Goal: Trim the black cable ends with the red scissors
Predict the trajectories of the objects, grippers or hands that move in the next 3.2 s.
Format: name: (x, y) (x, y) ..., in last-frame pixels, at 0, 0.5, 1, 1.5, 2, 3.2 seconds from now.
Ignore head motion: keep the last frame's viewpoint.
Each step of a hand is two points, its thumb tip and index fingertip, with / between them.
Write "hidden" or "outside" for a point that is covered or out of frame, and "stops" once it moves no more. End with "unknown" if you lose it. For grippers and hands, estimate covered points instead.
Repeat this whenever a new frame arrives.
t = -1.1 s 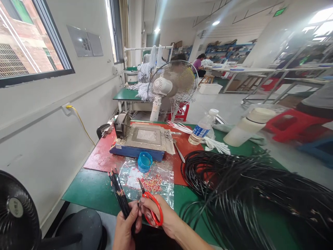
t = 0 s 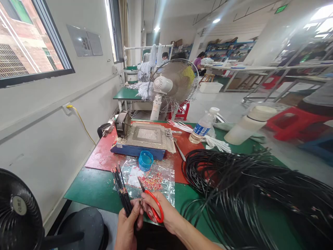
bundle of black cables: (124, 198) (125, 199) (125, 200) (124, 200) (125, 200) (121, 204)
left hand: (139, 201)/(143, 213) (139, 203)/(142, 217) (138, 205)/(141, 217) (137, 203)/(142, 214) (137, 202)/(141, 216) (135, 203)/(135, 202)
right hand: (142, 191)/(145, 212) (140, 196)/(145, 210) (139, 198)/(144, 211) (138, 197)/(143, 215) (138, 203)/(141, 216) unknown

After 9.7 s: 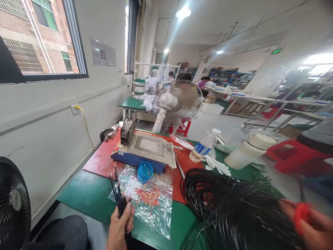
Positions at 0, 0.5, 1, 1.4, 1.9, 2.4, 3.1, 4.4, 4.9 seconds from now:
red-handled scissors: hidden (160, 231) (156, 230) (157, 228) (157, 210) (152, 212) (151, 217) (151, 216) (150, 220)
bundle of black cables: (120, 201) (122, 204) (127, 205) (128, 204) (130, 204) (128, 205) (129, 206) (126, 207) (126, 207)
left hand: (130, 202)/(130, 199) (136, 204)/(136, 205) (142, 205)/(139, 206) (142, 206)/(140, 207) (144, 209)/(144, 209) (142, 209)/(143, 219) (140, 211)/(139, 229) (138, 212)/(140, 223) (137, 211)/(139, 221)

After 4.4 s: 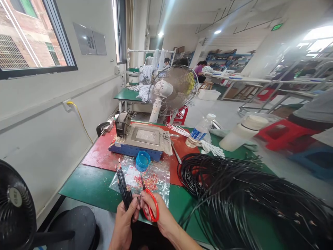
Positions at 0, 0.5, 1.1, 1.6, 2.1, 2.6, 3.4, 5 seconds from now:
left hand: (137, 198)/(139, 207) (136, 197)/(138, 206) (135, 196)/(138, 205) (137, 199)/(138, 214) (138, 200)/(137, 216) (138, 201)/(138, 213) (137, 198)/(138, 212) (132, 192)/(134, 194)
right hand: (141, 192)/(141, 209) (139, 195)/(141, 209) (138, 198)/(141, 211) (141, 193)/(142, 211) (140, 192)/(143, 212) (139, 194)/(141, 209) (140, 192)/(142, 208) (147, 193)/(145, 196)

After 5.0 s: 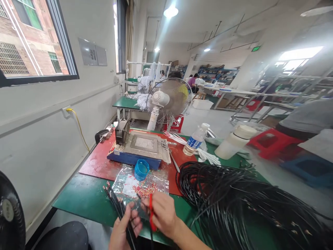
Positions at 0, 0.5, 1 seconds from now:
red-handled scissors: (151, 210) (153, 166) (151, 166)
bundle of black cables: (120, 210) (120, 199) (119, 196)
single black cable: (151, 236) (153, 197) (151, 194)
left hand: (132, 202)/(133, 204) (126, 199)/(130, 201) (127, 197)/(129, 197)
right hand: (147, 203)/(145, 206) (147, 161)/(150, 168) (146, 161)/(148, 167)

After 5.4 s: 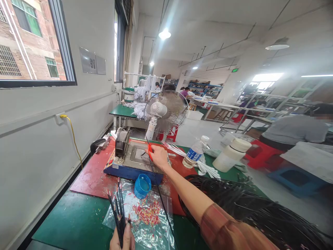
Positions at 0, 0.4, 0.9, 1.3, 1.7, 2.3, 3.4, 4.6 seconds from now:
red-handled scissors: (150, 151) (155, 155) (157, 186) (159, 188) (163, 249) outside outside outside
bundle of black cables: hidden hidden (116, 229) (120, 234) (124, 241) (123, 243) (127, 241) (133, 242)
single black cable: (160, 194) (155, 199) (139, 221) (140, 225) outside outside outside outside
right hand: (146, 149)/(150, 153) (149, 153)/(153, 160) (152, 181)/(157, 190) (155, 184)/(158, 193) (162, 241)/(155, 240) outside outside outside

